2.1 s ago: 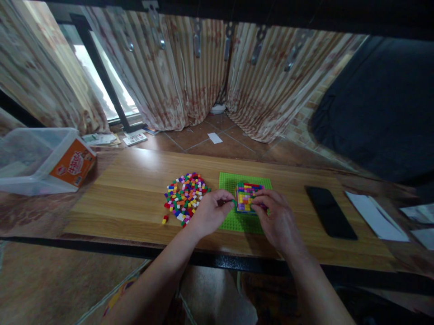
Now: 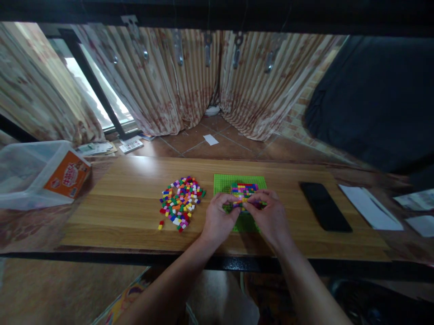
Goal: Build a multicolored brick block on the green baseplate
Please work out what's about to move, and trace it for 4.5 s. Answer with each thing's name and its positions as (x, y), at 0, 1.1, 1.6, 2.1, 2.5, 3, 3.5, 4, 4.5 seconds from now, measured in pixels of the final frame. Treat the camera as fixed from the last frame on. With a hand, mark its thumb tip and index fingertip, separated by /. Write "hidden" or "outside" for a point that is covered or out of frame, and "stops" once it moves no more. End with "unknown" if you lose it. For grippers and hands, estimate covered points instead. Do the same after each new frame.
small green brick: hidden (203, 193) (216, 193) (236, 198) (246, 199) (255, 192) (256, 192) (263, 189) (261, 191)
left hand: (236, 209)/(238, 204) (201, 195)/(202, 194) (216, 197)/(221, 196) (235, 202)/(236, 204) (234, 202)/(232, 202) (234, 208)/(240, 208) (235, 207)/(240, 205) (236, 208)/(242, 205) (233, 214)/(240, 205)
right hand: (246, 201)/(247, 203) (248, 196)/(249, 200) (242, 198)/(239, 192) (238, 202)/(236, 201) (249, 199)/(247, 197) (257, 193)/(256, 188) (260, 193)/(258, 190) (266, 190)/(263, 186) (263, 192)/(258, 188)

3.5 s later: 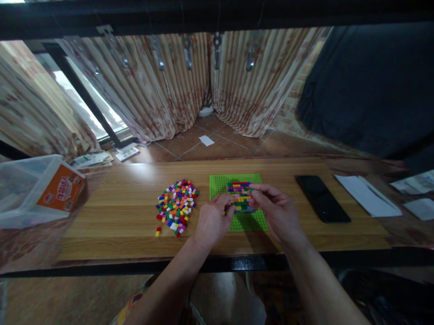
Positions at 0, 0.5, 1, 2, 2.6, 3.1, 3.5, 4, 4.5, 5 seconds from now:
small green brick: (250, 190) (256, 187) (254, 189) (230, 206) hidden hidden hidden hidden hidden hidden
left hand: (231, 207)/(236, 204) (233, 208)/(238, 205) (230, 215)/(237, 204) (226, 214)/(234, 206) (229, 219)/(230, 205) (229, 221)/(231, 206) (229, 222)/(232, 207) (193, 199)/(194, 195) (192, 199)/(192, 199) (211, 200)/(210, 196)
right hand: (253, 191)/(251, 188) (259, 188)/(256, 184) (256, 190)/(251, 186) (233, 204)/(231, 203) (236, 201)/(233, 200) (235, 200)/(235, 202) (235, 199)/(234, 203) (242, 196)/(241, 195) (240, 196)/(239, 196) (244, 193)/(239, 193)

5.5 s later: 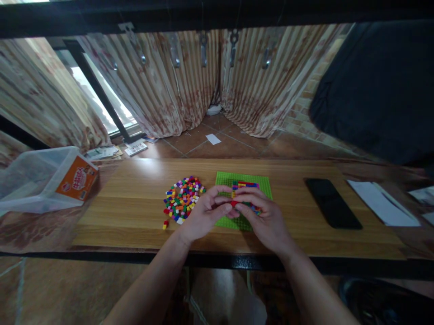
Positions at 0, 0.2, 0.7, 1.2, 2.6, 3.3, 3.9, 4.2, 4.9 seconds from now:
pile of loose multicolored bricks: (183, 199) (183, 199) (183, 199) (183, 199) (183, 199) (175, 204) (171, 216) (172, 213) (179, 205)
small red brick: (233, 204) (249, 194) (233, 206) (235, 206) hidden hidden hidden hidden hidden
left hand: (235, 207)/(234, 193) (225, 198)/(223, 195) (229, 203)/(229, 209) (234, 205)/(233, 209) (228, 209)/(236, 199) (157, 187)/(161, 182) (171, 192)/(180, 186) (165, 188)/(173, 181) (188, 183)/(194, 182)
right hand: (237, 205)/(232, 203) (253, 197)/(248, 196) (235, 206)/(236, 206) (236, 204)/(237, 206) (249, 186)/(256, 177) (182, 175)/(180, 174) (180, 189)/(176, 192) (187, 187)/(185, 187) (209, 198)/(205, 194)

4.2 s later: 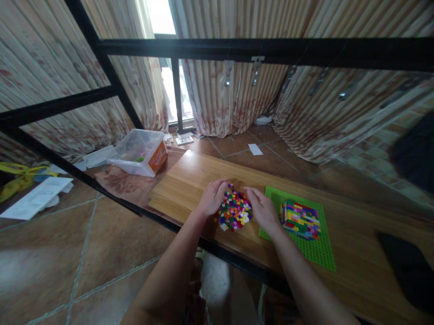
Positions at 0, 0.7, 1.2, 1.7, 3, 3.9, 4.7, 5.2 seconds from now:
small pink brick: hidden (255, 190) (316, 227) (322, 229) (292, 224) hidden (290, 223) (290, 223)
left hand: (225, 185)/(229, 181) (253, 190)/(258, 189) (317, 232)/(312, 232) (285, 207)/(284, 207) (281, 213)/(284, 216) (295, 223)/(297, 220) (289, 214)/(289, 211) (287, 215)/(288, 213)
right hand: (248, 192)/(241, 190) (274, 210)/(269, 205) (319, 228)/(312, 229) (324, 230)/(315, 227) (296, 223)/(301, 226) (303, 225)/(298, 217) (305, 226)/(302, 226) (301, 224)/(301, 226)

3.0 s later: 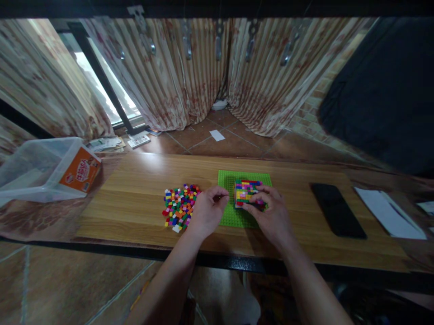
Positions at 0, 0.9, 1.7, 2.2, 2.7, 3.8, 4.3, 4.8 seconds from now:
left hand: (227, 198)/(231, 200) (239, 205)/(241, 200) (233, 197)/(233, 194) (232, 199)/(234, 196) (223, 193)/(224, 191) (165, 177)/(165, 175) (201, 185)/(208, 191) (212, 189)/(219, 189)
right hand: (244, 203)/(250, 204) (247, 204)/(241, 198) (251, 204)/(249, 205) (248, 203)/(249, 204) (250, 203)/(250, 204) (174, 233)/(177, 231) (206, 197)/(205, 196) (220, 197)/(216, 191)

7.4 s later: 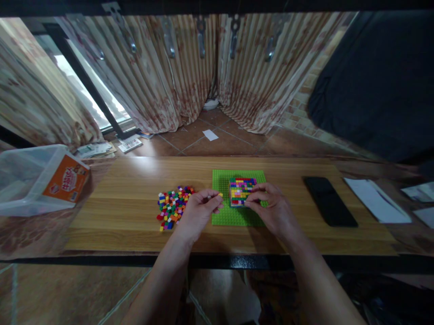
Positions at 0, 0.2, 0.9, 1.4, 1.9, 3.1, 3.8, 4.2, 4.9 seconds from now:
small yellow brick: (220, 195) (222, 195) (237, 204) (253, 203) (250, 202) hidden hidden hidden hidden
small white brick: hidden hidden hidden (217, 198) (219, 199) (238, 204) (255, 202) (250, 201) (250, 202)
left hand: (226, 197)/(224, 200) (228, 198)/(225, 200) (240, 206)/(239, 208) (227, 203)/(229, 196) (229, 202)/(226, 197) (244, 208)/(238, 208) (234, 203)/(231, 203) (233, 203)/(231, 204) (234, 206)/(233, 207)
right hand: (246, 201)/(247, 205) (246, 201)/(246, 205) (239, 205)/(234, 203) (255, 203)/(253, 204) (250, 201)/(251, 202) (241, 205)/(238, 207) (256, 203)/(257, 202) (251, 201)/(253, 203) (251, 202)/(255, 204)

